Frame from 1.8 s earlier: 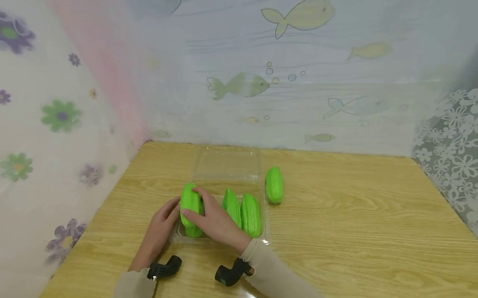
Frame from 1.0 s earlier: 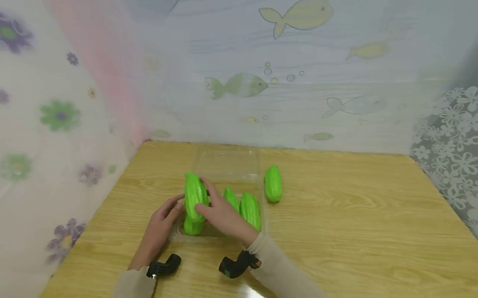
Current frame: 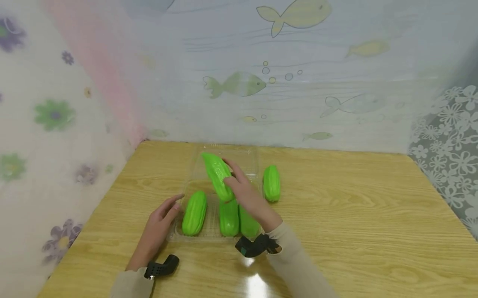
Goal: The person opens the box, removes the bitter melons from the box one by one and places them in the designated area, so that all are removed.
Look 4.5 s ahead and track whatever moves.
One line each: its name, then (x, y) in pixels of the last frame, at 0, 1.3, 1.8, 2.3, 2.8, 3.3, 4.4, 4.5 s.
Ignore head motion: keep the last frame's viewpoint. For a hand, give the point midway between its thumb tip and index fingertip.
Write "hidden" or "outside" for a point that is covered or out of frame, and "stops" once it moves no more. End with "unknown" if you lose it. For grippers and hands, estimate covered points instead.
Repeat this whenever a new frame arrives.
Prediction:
green bitter melon: (219, 176) (274, 159) (287, 160) (292, 167) (291, 174) (290, 179) (287, 182) (287, 182)
right hand: (221, 165) (276, 148) (289, 150) (292, 157) (291, 165) (291, 169) (287, 172) (287, 171)

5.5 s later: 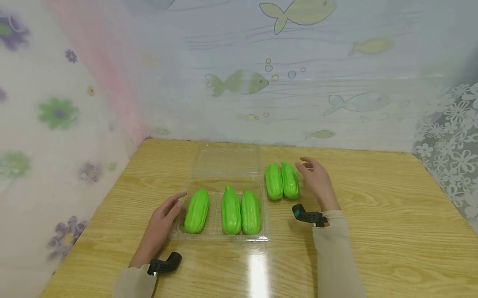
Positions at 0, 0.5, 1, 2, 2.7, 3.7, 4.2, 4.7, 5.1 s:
green bitter melon: (231, 211) (231, 211) (231, 211) (231, 211) (226, 201) (220, 202) stops
left hand: (181, 198) (181, 198) (181, 198) (182, 185) stops
right hand: (296, 159) (281, 155) (257, 163) (231, 170) (223, 176) (213, 189) (211, 194) (209, 198) (210, 190)

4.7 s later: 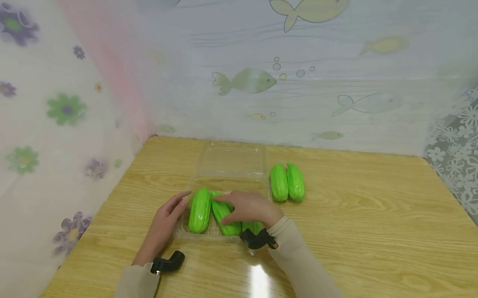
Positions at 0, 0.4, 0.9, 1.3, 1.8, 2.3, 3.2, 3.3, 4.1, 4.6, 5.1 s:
green bitter melon: (225, 214) (225, 211) (229, 200) (240, 186) (263, 175) (285, 167) (313, 170) (313, 172) (314, 181) stops
right hand: (214, 211) (216, 202) (222, 189) (237, 176) (261, 165) (285, 156) (312, 157) (314, 158) (315, 167) (314, 170) (316, 171)

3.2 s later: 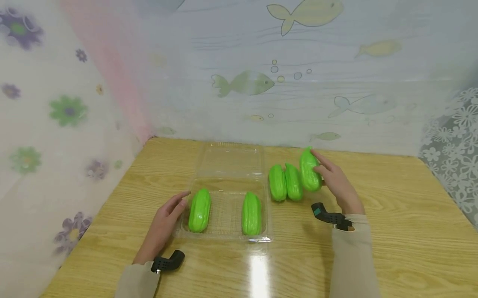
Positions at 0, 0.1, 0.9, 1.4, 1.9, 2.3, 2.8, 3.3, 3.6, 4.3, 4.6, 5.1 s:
green bitter melon: (310, 170) (311, 172) (311, 181) stops
right hand: (310, 157) (312, 158) (312, 167) (312, 170) (314, 171) (315, 173) (324, 168) (323, 160) (309, 160) (272, 177) (260, 184) (250, 196)

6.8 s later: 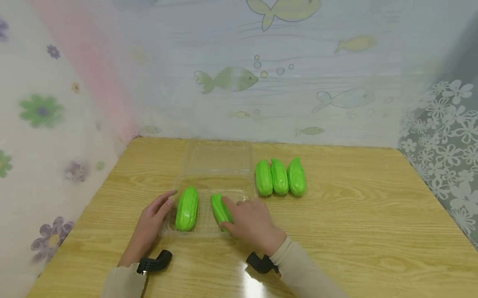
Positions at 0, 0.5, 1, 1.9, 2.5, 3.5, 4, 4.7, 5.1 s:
green bitter melon: (223, 211) (223, 211) (223, 204) (240, 186) (252, 179) (285, 166) (295, 168) (308, 167) (312, 169)
right hand: (220, 213) (221, 211) (225, 200) (242, 182) (251, 174) (286, 164) (296, 163) (311, 163) (315, 165)

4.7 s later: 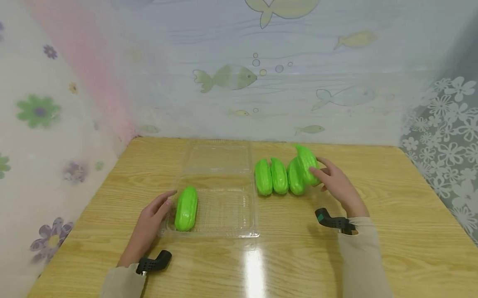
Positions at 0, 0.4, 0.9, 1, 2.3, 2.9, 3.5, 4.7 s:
green bitter melon: (308, 166) (311, 168) (314, 173) stops
right hand: (311, 162) (315, 164) (317, 169) (317, 170) (315, 171) (319, 169) (321, 159) (264, 171)

